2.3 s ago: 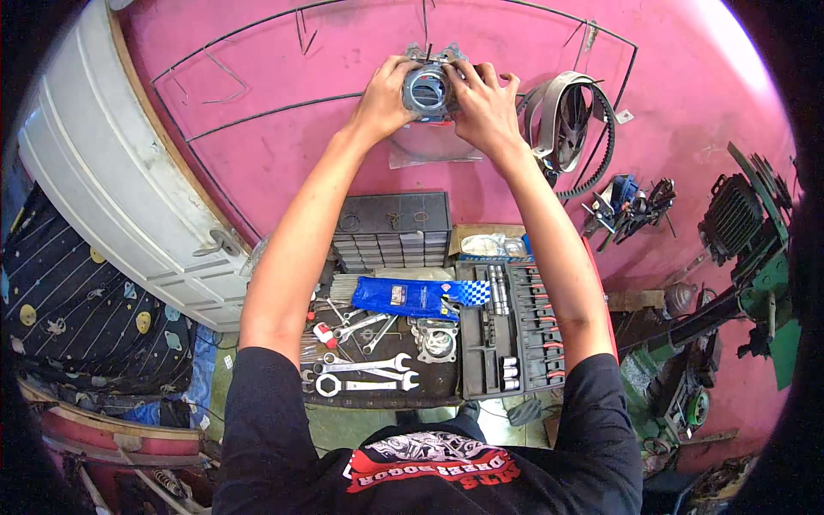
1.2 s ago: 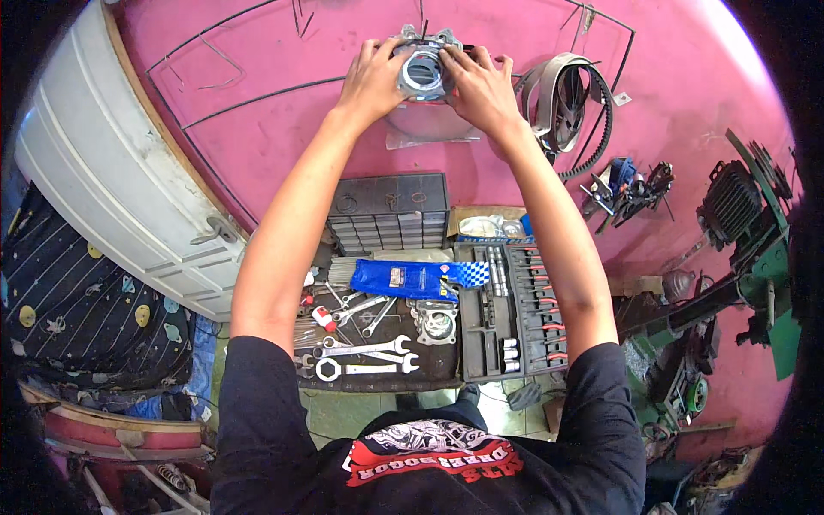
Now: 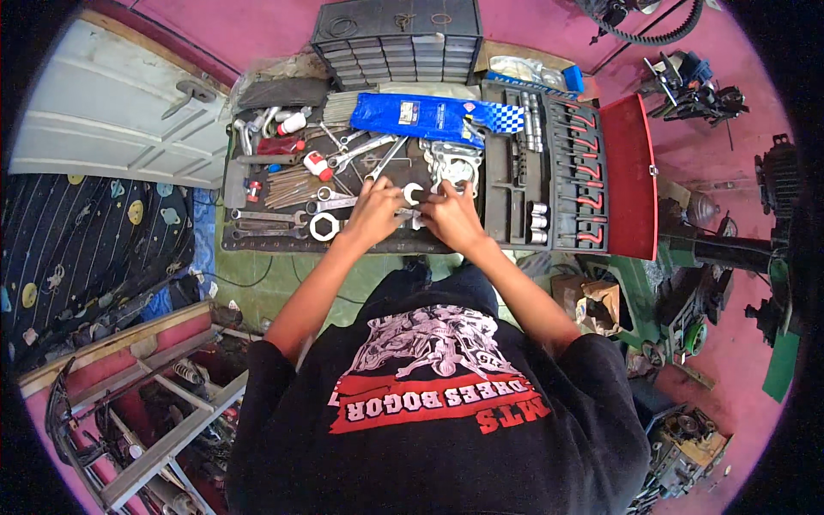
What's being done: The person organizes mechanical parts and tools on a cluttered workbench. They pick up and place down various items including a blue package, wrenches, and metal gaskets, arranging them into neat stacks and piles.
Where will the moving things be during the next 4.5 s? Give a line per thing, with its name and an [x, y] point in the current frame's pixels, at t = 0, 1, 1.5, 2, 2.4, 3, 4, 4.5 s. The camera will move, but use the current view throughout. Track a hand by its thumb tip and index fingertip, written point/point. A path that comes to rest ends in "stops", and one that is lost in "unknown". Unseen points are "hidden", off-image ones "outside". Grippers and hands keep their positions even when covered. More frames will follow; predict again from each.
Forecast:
thin silver gasket: hidden hidden hidden hidden hidden hidden [464, 172] [473, 62]
left hand: [405, 217]/[403, 206] [420, 204]/[417, 185] [449, 196]/[462, 168] [447, 194]/[455, 170] [449, 196]/[457, 170] [450, 210]/[454, 182] [449, 192]/[452, 177] [456, 74]/[461, 56]
right hand: [424, 220]/[422, 211] [441, 203]/[435, 189] [472, 195]/[466, 157] [472, 190]/[466, 161] [471, 195]/[470, 160] [470, 197]/[470, 173] [474, 183]/[471, 176] [490, 73]/[488, 63]

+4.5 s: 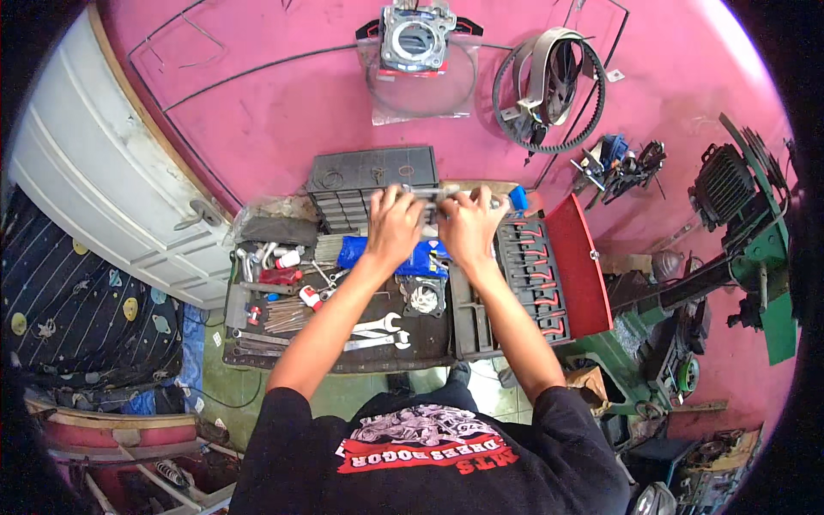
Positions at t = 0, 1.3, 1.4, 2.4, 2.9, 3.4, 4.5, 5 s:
thin silver gasket: [431, 206] [420, 12] [420, 13] [418, 38] hidden hidden hidden hidden
black cylinder gasket: [425, 299] [425, 299] [425, 299] [425, 299] [425, 299] [427, 299] [433, 322] [434, 325]
left hand: [419, 217]/[423, 202] [398, 22]/[406, 10] [397, 24]/[405, 12] [409, 25]/[409, 15] [427, 188]/[426, 179] [418, 297]/[422, 288] [426, 324]/[427, 309] [426, 328]/[427, 314]
right hand: [445, 213]/[443, 206] [445, 20]/[434, 12] [443, 22]/[434, 14] [437, 28]/[434, 18] [442, 186]/[439, 178] [437, 294]/[435, 290] [441, 316]/[442, 305] [443, 321]/[440, 311]

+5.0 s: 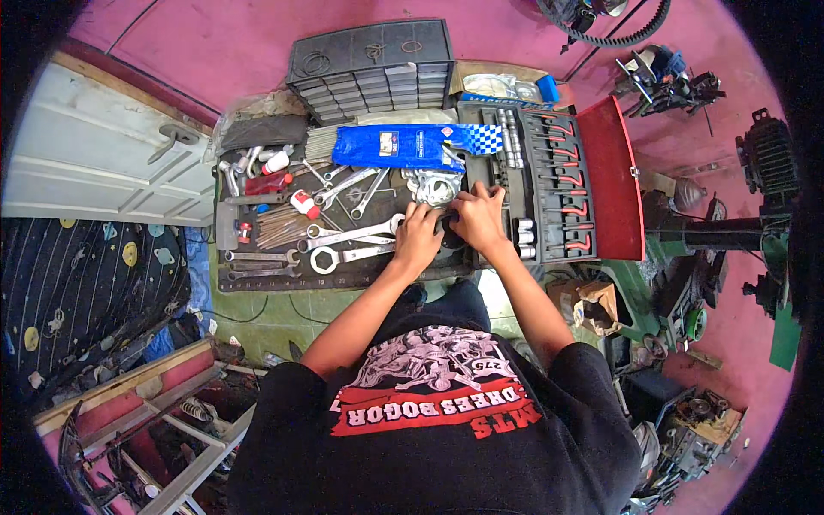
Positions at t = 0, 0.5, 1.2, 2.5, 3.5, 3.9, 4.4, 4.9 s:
black cylinder gasket: [448, 229] [446, 232] [449, 164] hidden hidden outside outside outside
left hand: [439, 230]/[439, 214] [436, 237]/[439, 220] [435, 170]/[440, 150] unknown
right hand: [458, 222]/[454, 210] [456, 230]/[454, 216] [458, 165]/[458, 149] unknown

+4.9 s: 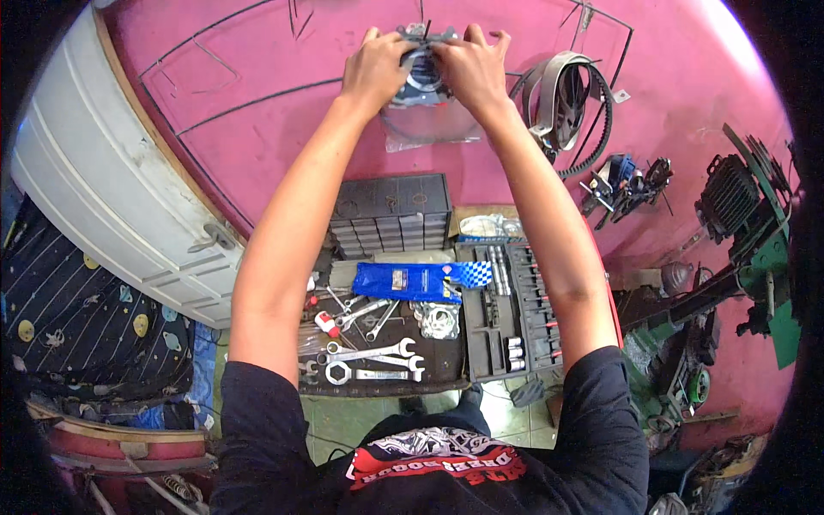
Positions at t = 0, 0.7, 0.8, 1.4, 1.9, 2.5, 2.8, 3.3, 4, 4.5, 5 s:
left hand: [410, 58]/[417, 44] [399, 337]/[401, 328] [387, 364]/[390, 354] [367, 387]/[371, 377] [385, 369]/[381, 363] [431, 346]/[436, 320] [437, 345]/[442, 319] [435, 345]/[438, 322] [439, 343]/[440, 321] [440, 345]/[440, 328] [433, 340]/[436, 316]
right hand: [446, 57]/[436, 47] [425, 340]/[424, 333] [424, 369]/[420, 361] [416, 386]/[408, 377] [412, 379]/[407, 367] [453, 344]/[449, 315] [455, 343]/[449, 315] [456, 341]/[447, 316] [457, 342]/[447, 315] [458, 341]/[446, 317] [456, 342]/[446, 310]

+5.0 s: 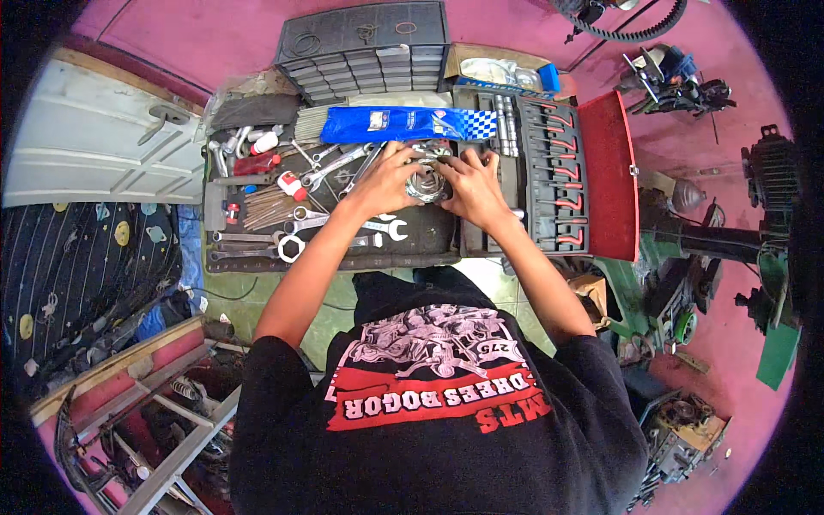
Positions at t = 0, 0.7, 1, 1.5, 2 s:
shiny metal gasket with tabs: [427, 182] [432, 139] [436, 80] outside outside
left hand: [418, 200]/[423, 172] [421, 171]/[432, 117] [418, 119]/[431, 59] [402, 31]/outside outside
right hand: [446, 204]/[435, 165] [459, 168]/[449, 119] [464, 120]/[455, 61] [489, 30]/outside unknown

